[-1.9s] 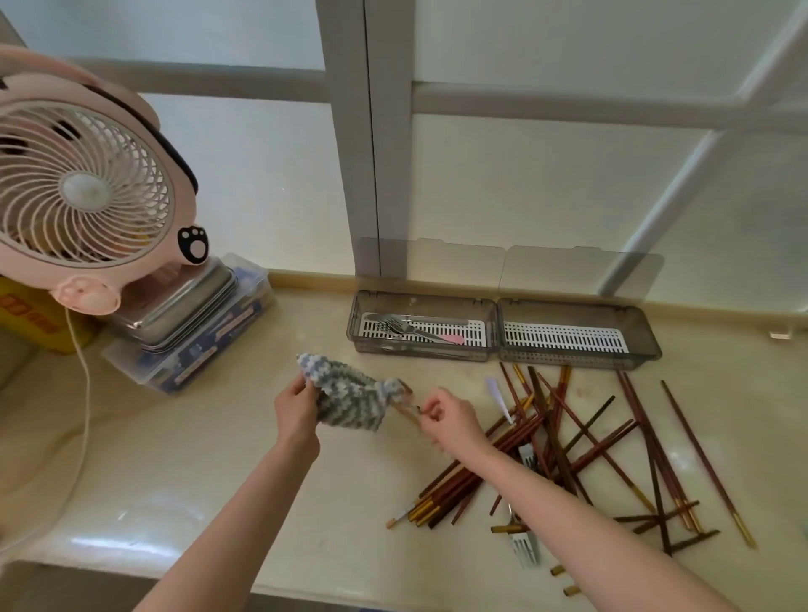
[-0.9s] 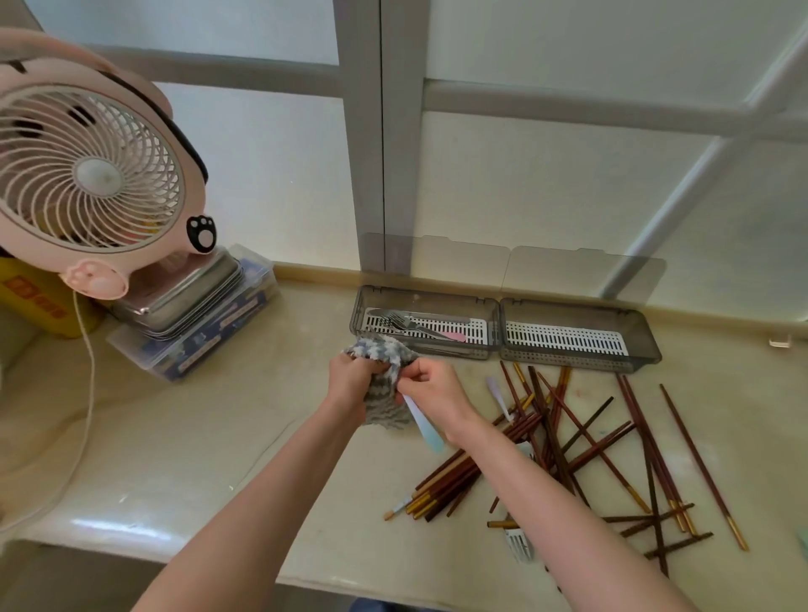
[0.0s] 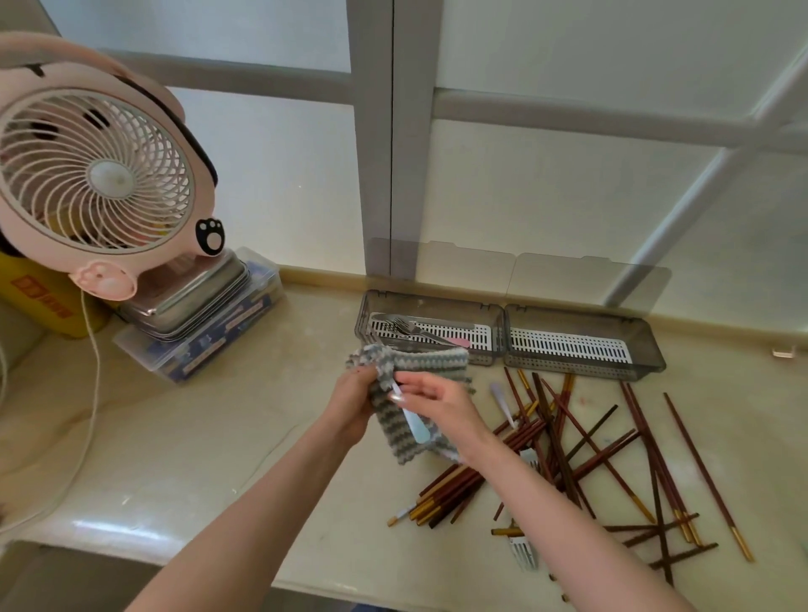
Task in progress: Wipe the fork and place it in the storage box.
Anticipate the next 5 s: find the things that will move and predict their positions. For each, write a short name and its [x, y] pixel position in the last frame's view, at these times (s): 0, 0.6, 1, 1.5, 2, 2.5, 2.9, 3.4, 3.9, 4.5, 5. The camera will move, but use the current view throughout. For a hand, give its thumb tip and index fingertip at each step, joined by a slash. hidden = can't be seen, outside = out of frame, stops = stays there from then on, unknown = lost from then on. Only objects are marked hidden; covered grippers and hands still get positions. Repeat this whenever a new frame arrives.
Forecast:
grey and white striped cloth: [404, 385] [406, 406] [405, 426] [404, 410] [389, 388] [390, 371] [386, 368] [365, 354] [370, 383] [356, 349] [403, 363]
fork with light blue handle: [399, 395] [384, 364] [397, 355] [425, 302] [394, 319] [413, 349] [443, 357] [436, 362] [438, 355] [457, 349] [429, 362]
fork with pale yellow handle: hidden hidden hidden [424, 313] [374, 325] [361, 317] [389, 342] [385, 355] [386, 369] [410, 331] [384, 318]
left hand: [382, 378]/[397, 375] [391, 377]/[404, 373] [402, 392]/[406, 402] [407, 378]/[404, 384] [387, 358]/[392, 366] [387, 360]/[396, 352] [373, 337]/[378, 335] [354, 344]/[356, 333] [360, 368]/[360, 365] [359, 346]/[363, 342] [401, 366]/[409, 371]
right hand: [394, 399]/[391, 378] [403, 394]/[432, 371] [409, 406]/[423, 400] [425, 321]/[417, 318] [390, 332]/[389, 335] [396, 370]/[400, 376] [422, 377]/[431, 384] [417, 394]/[432, 400] [419, 389]/[428, 393] [429, 368]/[430, 371] [401, 375]/[408, 385]

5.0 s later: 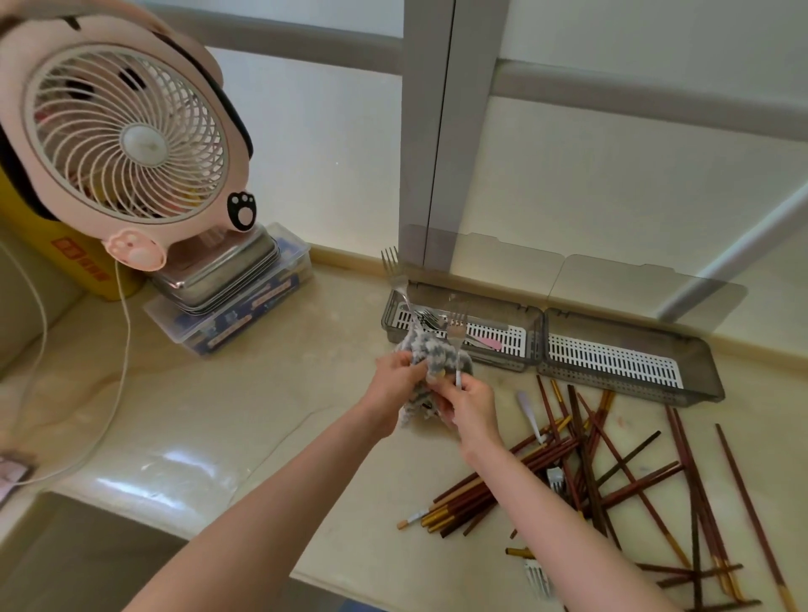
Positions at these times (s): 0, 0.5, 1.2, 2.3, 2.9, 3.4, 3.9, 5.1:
grey and white striped cloth: [429, 363] [443, 389] [412, 408] [440, 415] [476, 386] [444, 381] [443, 400] [466, 368]
fork with light blue handle: [458, 368] [466, 304] [455, 326] [469, 332] [469, 332] [469, 332] [469, 332] hidden
fork with pale yellow handle: [414, 315] [450, 317] [452, 328] [467, 333] hidden hidden hidden hidden
fork with lavender handle: [538, 434] [538, 434] [538, 434] hidden [522, 417] [474, 398] [479, 422] [474, 381]
left hand: [426, 367]/[435, 372] [438, 372]/[437, 379] [402, 386]/[395, 396] [436, 386]/[451, 399] [472, 372]/[482, 367] [441, 360]/[444, 355] [442, 379]/[439, 373] [455, 355]/[473, 358]
right hand: [426, 377]/[432, 389] [441, 321]/[441, 323] [461, 337]/[450, 328] [586, 351]/[578, 355] [514, 418]/[511, 413] [528, 437]/[522, 438] [478, 424]/[469, 438] [484, 433]/[479, 401]

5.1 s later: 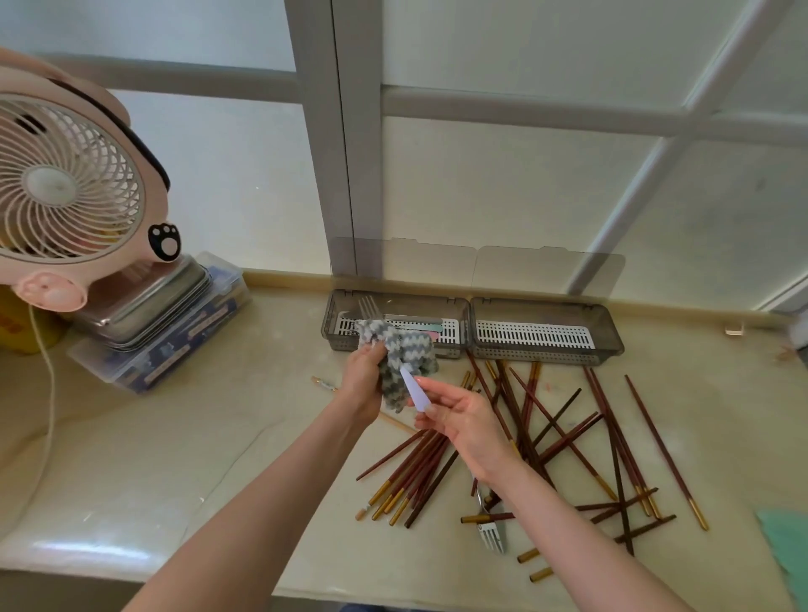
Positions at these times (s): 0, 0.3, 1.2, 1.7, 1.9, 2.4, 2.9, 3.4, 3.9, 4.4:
grey and white striped cloth: [399, 357] [411, 366] [371, 412] [338, 412] [348, 405] [375, 392] [384, 376] [387, 373] [385, 369] [398, 412]
fork with lavender handle: [399, 362] [394, 327] [409, 314] [403, 332] stops
fork with cream white handle: hidden hidden [439, 408] [439, 408] [436, 405] [407, 392] [409, 397] [414, 370] [387, 367] [389, 334]
left hand: [388, 347]/[403, 347] [405, 355]/[423, 362] [356, 382]/[365, 400] [328, 388]/[345, 394] [341, 387]/[357, 390] [370, 368]/[392, 377] [375, 374]/[379, 360] [388, 362]/[396, 370] [385, 361]/[395, 363] [406, 372]/[403, 383]
right hand: [419, 410]/[411, 382] [424, 380]/[440, 376] [410, 314]/[390, 307] [423, 333]/[418, 335] [435, 408]/[441, 407] [406, 396]/[406, 398] [401, 396]/[406, 406] [409, 373]/[409, 384] [404, 412]/[396, 384] [426, 352]/[434, 344]

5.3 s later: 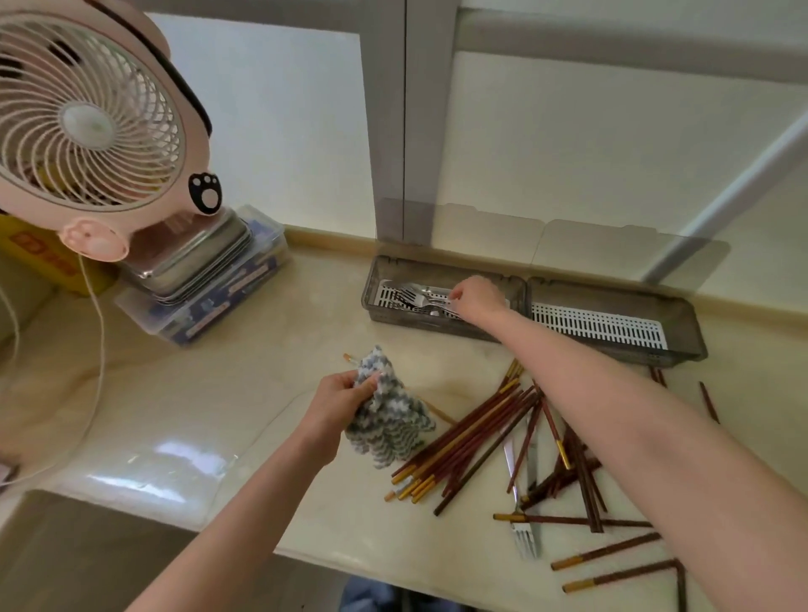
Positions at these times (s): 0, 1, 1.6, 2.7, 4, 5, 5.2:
grey and white striped cloth: [386, 413] [430, 406] [443, 411] [442, 426] [455, 352] [426, 394] [417, 393]
fork with pink handle: [515, 495] [526, 517] [542, 438] [502, 345] [454, 301] [462, 255] [450, 299]
left hand: [381, 374]/[387, 392] [428, 379]/[442, 386] [440, 381]/[456, 390] [445, 382]/[447, 398] [451, 339]/[460, 346] [427, 349]/[420, 366] [413, 362]/[416, 374]
right hand: [453, 301]/[447, 300] [507, 470]/[516, 477] [560, 410]/[558, 413] [533, 310]/[525, 312] [441, 373]/[472, 345] [458, 266]/[447, 273] [450, 291]/[446, 300]

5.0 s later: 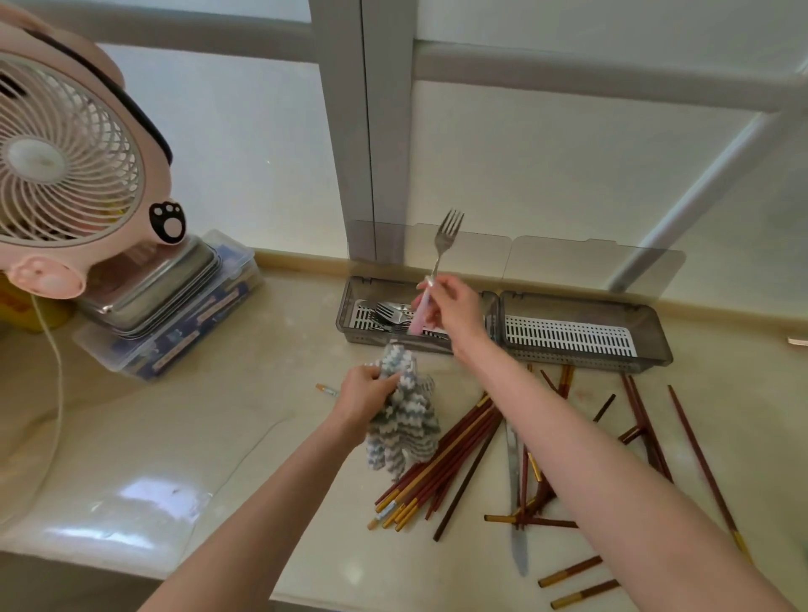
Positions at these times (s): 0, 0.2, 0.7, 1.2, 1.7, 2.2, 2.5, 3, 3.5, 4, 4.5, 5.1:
grey and white striped cloth: [404, 416] [394, 417] [399, 440] [429, 443] [432, 456] [423, 456] [434, 460] [429, 448] [458, 468] [429, 474] [398, 366] [384, 371]
fork with pink handle: [433, 275] [425, 318] [416, 321] stops
steel table knife: [515, 495] [515, 495] [515, 495] [515, 495] [515, 495] [527, 501] [528, 502] [513, 411] [472, 403] [520, 341] [406, 349] [382, 391]
left hand: [403, 371]/[397, 388] [389, 386]/[393, 398] [392, 411]/[406, 422] [428, 417]/[443, 432] [424, 424]/[441, 440] [414, 427]/[432, 439] [428, 432]/[445, 446] [423, 420]/[448, 431] [457, 420]/[460, 441] [420, 443]/[427, 461] [383, 347]/[407, 346] [361, 364]/[371, 359]
right hand: [430, 286]/[419, 293] [425, 309]/[421, 318] [491, 329]/[479, 323] [509, 438]/[523, 422] [494, 436]/[525, 417] [505, 431]/[519, 428] [497, 444]/[519, 432] [531, 360]/[527, 356] [465, 360]/[466, 359] [558, 310]/[554, 310] [456, 363]/[453, 366] [428, 432]/[412, 419]

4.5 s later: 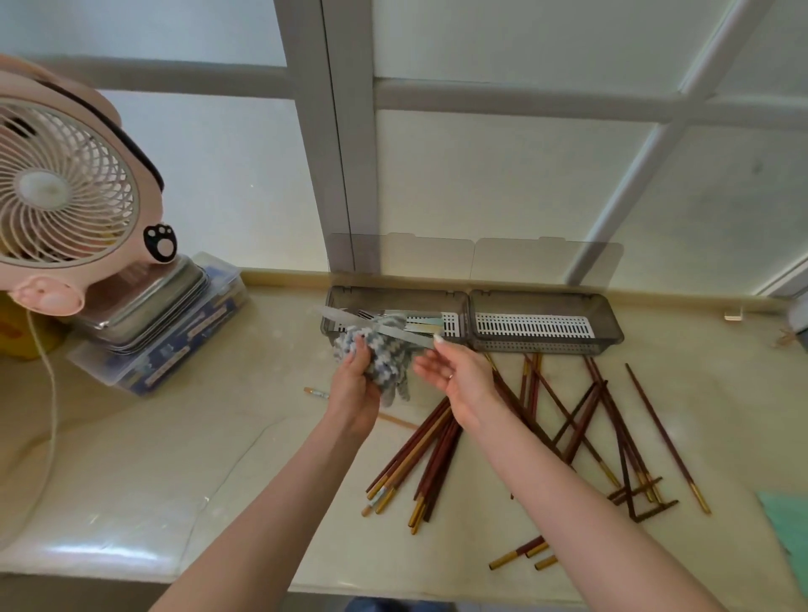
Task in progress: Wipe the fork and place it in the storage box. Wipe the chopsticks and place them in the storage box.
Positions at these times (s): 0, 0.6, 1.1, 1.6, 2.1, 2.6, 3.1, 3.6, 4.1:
grey and white striped cloth: [379, 353] [367, 360] [391, 364] [394, 390] [395, 397] [385, 420] [297, 401] [313, 394] [363, 402]
steel table knife: [383, 328] [363, 364] [344, 328] [368, 346] [398, 312] [403, 306] hidden hidden hidden
light wooden chopstick with blue band: [381, 415] [381, 415] [381, 415] [381, 415] [381, 415] [381, 415] [381, 415] [362, 352] [444, 364]
left hand: [364, 338]/[386, 336] [346, 356]/[354, 350] [372, 355]/[387, 355] [388, 393]/[392, 388] [407, 387]/[398, 391] [370, 391]/[366, 409] [283, 383]/[302, 380] [285, 372]/[303, 367] [345, 380]/[364, 377]
right hand: [430, 347]/[428, 350] [408, 405]/[394, 397] [406, 389]/[416, 370] [396, 398]/[394, 360] [400, 346]/[405, 340] [426, 315]/[415, 305] [389, 332]/[378, 325] [373, 377]/[378, 370] [445, 389]/[443, 382]

